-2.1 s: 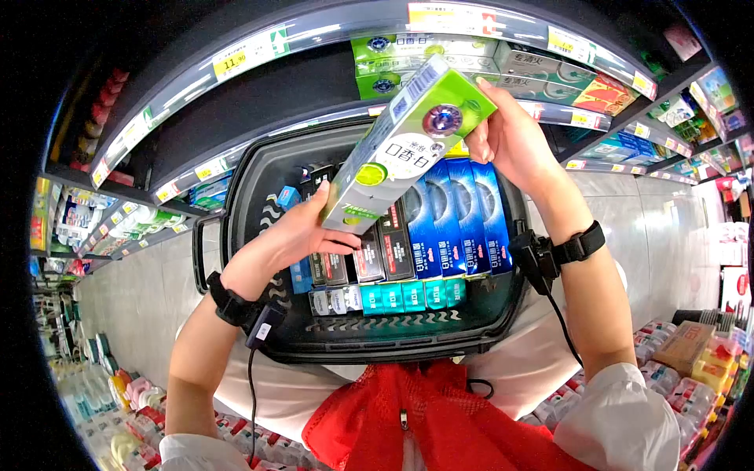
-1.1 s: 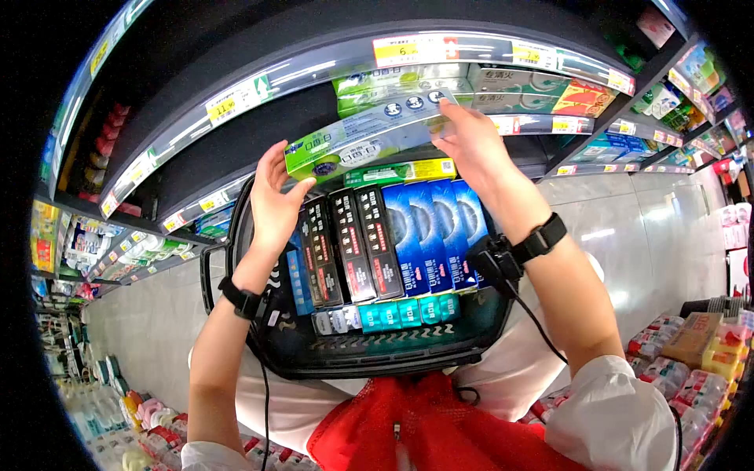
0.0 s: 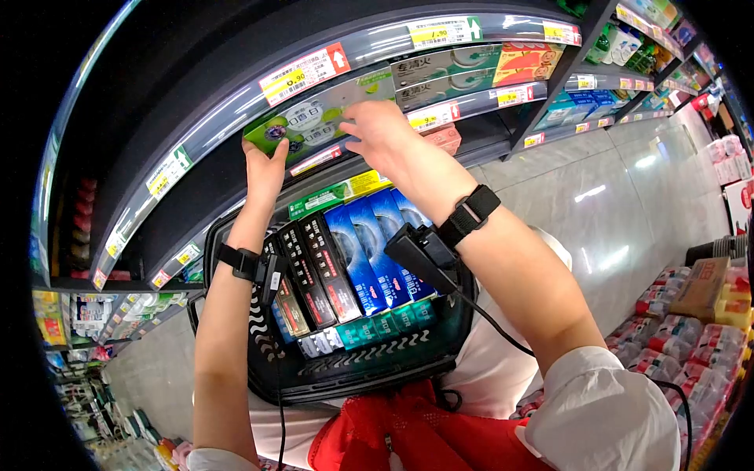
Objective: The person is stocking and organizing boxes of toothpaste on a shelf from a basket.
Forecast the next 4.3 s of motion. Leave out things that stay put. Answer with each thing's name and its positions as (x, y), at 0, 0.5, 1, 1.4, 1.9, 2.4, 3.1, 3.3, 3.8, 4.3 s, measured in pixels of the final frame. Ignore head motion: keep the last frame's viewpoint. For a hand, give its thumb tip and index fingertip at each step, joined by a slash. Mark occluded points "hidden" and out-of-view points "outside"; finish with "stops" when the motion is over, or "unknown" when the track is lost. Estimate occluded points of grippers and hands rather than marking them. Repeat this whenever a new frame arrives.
green and silver toothpaste box: (318, 108) (316, 109) (313, 109) (403, 76) stops
black and gold toothpaste box: (304, 277) (304, 277) (304, 277) (304, 277) (304, 277) (304, 277) (304, 277) (304, 277) (304, 277) (288, 281)
black plastic shopping basket: (344, 288) (344, 288) (344, 288) (344, 288) (330, 282) (324, 285) stops
left hand: (284, 136)/(255, 124) (292, 123)/(259, 122) (285, 133)/(254, 127) (258, 246)/(246, 218) (250, 328)/(243, 304) (237, 323)/(234, 301) (235, 313)/(234, 295) (237, 315)/(235, 299) (255, 321)/(249, 302) (286, 298)/(258, 266)
right hand: (342, 107)/(343, 104) (351, 91)/(363, 79) (341, 99)/(356, 81) (378, 141)/(387, 121) (397, 191)/(410, 171) (396, 177)/(414, 176) (390, 187)/(424, 190) (389, 184)/(422, 185) (377, 186)/(413, 173) (382, 194)/(419, 168)

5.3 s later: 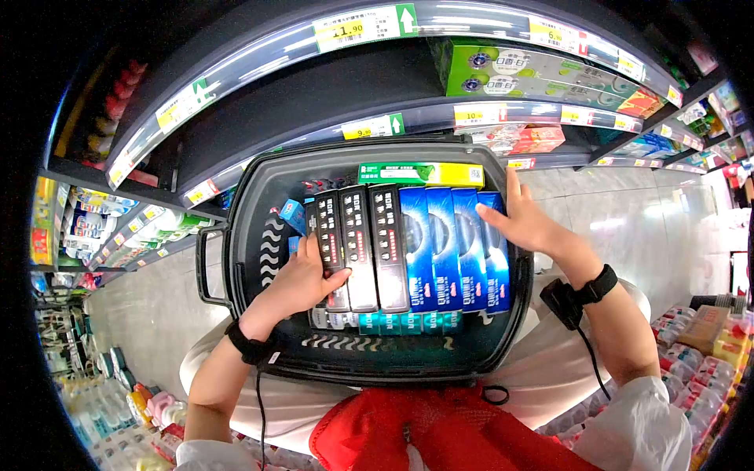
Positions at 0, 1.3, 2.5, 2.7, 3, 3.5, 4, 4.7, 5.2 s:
black and gold toothpaste box: (357, 247) (357, 247) (330, 255) (315, 234) (329, 198) (362, 159) (364, 201) (364, 228) (364, 230)
left hand: (347, 271)/(319, 228) (242, 207)/(226, 208) (325, 234)/(289, 195) (292, 212)/(257, 172) (278, 195)/(254, 174) (291, 205)/(257, 163) (307, 245)/(264, 180) (301, 267)/(257, 206) (302, 269)/(256, 206)
right hand: (479, 206)/(515, 166) (512, 190)/(499, 150) (499, 165)/(485, 133) (484, 147)/(484, 119) (422, 188)/(399, 196) (466, 138)/(439, 129) (472, 190)/(438, 161) (482, 224)/(421, 185) (486, 224)/(420, 185)

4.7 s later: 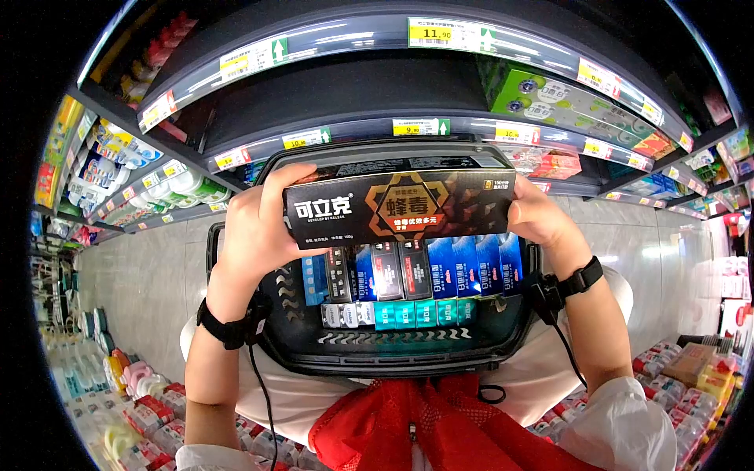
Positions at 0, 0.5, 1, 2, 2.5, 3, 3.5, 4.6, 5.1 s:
black and gold toothpaste box: (401, 205) (402, 206) (399, 205) (397, 206) (411, 183) (419, 194) (414, 196) (391, 213) (386, 206)
left hand: (332, 233)/(309, 162) (333, 235)/(309, 161) (331, 234)/(310, 163) (329, 233)/(308, 163) (339, 211)/(333, 187) (336, 197)/(372, 276) (332, 181)/(376, 190) (297, 159)/(351, 188) (289, 155)/(341, 184)

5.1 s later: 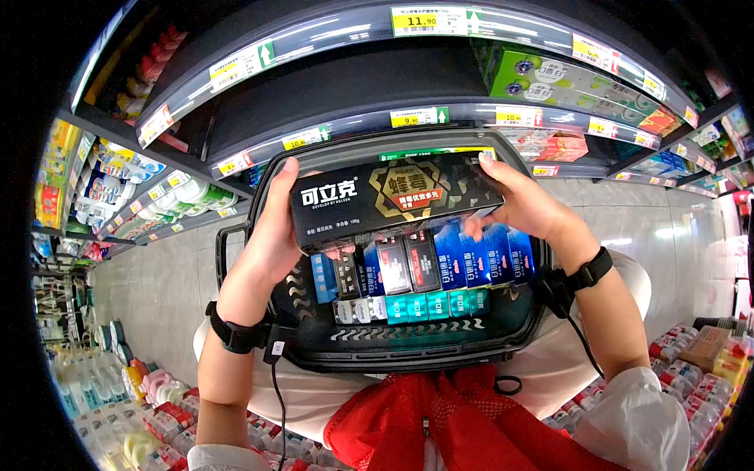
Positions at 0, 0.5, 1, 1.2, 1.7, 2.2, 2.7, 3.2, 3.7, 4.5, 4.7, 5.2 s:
black and gold toothpaste box: (396, 197) (395, 184) (386, 74) (419, 70) (429, 81) stops
black and gold toothpaste box: (394, 264) (394, 264) (394, 264) (394, 264) (394, 264) (394, 264) (383, 235) (371, 231) (350, 219) (366, 159) (378, 165) (386, 210)
left hand: (292, 150)/(348, 177) (342, 217)/(338, 169) (349, 100)/(339, 72) (385, 76)/(384, 54) (387, 90)/(399, 61) (383, 129)/(380, 84) (385, 249)/(358, 187) (390, 241)/(350, 181) (349, 212)/(346, 187) (299, 173)/(302, 153) (309, 178)/(316, 160) (297, 193)/(326, 195)
right hand: (484, 146)/(455, 191) (475, 150)/(450, 143) (509, 122)/(484, 106) (522, 128)/(491, 112) (540, 152)/(510, 133) (541, 148)/(512, 136) (465, 185)/(452, 180) (427, 192)/(419, 190) (435, 200)/(426, 198) (448, 143)/(439, 146) (474, 128)/(461, 136) (462, 161)/(471, 175)

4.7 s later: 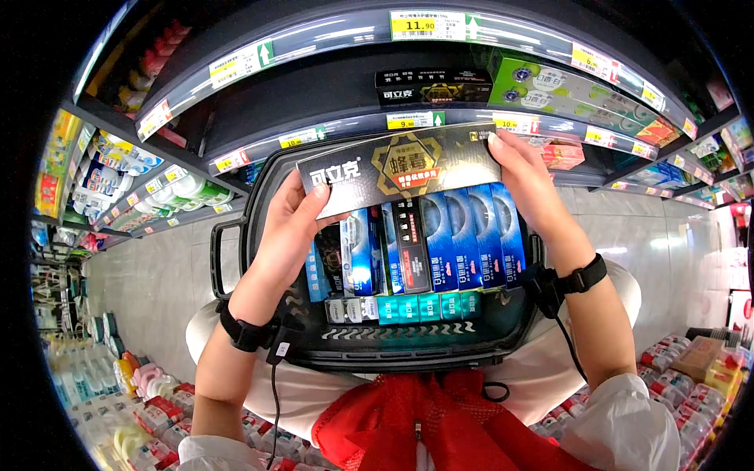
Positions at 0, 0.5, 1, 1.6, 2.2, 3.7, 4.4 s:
black and gold toothpaste box: (399, 167) (405, 210) (406, 212) (403, 209) (405, 210) (433, 111) (427, 82)
left hand: (321, 177)/(327, 159) (309, 191)/(335, 195) (310, 192)/(338, 196) (301, 189)/(336, 194) (302, 188)/(337, 199) (399, 129)/(405, 91) (409, 94)/(412, 66)
right hand: (486, 135)/(472, 142) (474, 167)/(480, 181) (474, 169)/(485, 187) (483, 148)/(479, 177) (485, 147)/(482, 173) (509, 113)/(521, 105) (580, 135)/(566, 114)

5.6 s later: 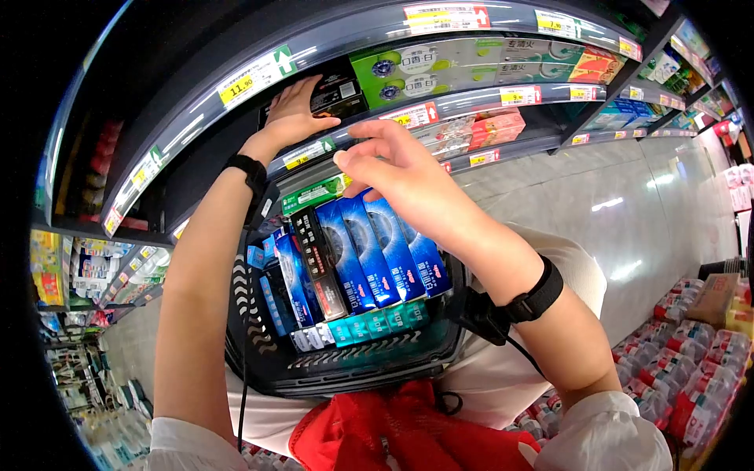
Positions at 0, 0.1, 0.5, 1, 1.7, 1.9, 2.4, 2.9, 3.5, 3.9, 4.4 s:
black and gold toothpaste box: (318, 264) (318, 264) (318, 264) (302, 274) (250, 243) (244, 241) (260, 258) (298, 297) (281, 237) (267, 244) (257, 253)
left hand: (334, 119)/(318, 71) (334, 118)/(319, 70) (325, 147)/(317, 97) (312, 319)/(322, 266) (232, 256)/(242, 235) (213, 244)/(241, 230) (265, 262)/(280, 242) (274, 291)/(306, 277) (227, 257)/(248, 240) (214, 265)/(235, 240) (207, 285)/(233, 245)
right hand: (339, 158)/(350, 133) (332, 163)/(347, 140) (320, 159)/(336, 144) (305, 185)/(321, 170) (291, 237)/(303, 214) (286, 243)/(298, 227) (305, 308)/(281, 273) (318, 231)/(326, 223) (338, 164)/(336, 170) (332, 156)/(306, 169) (331, 140)/(284, 170)

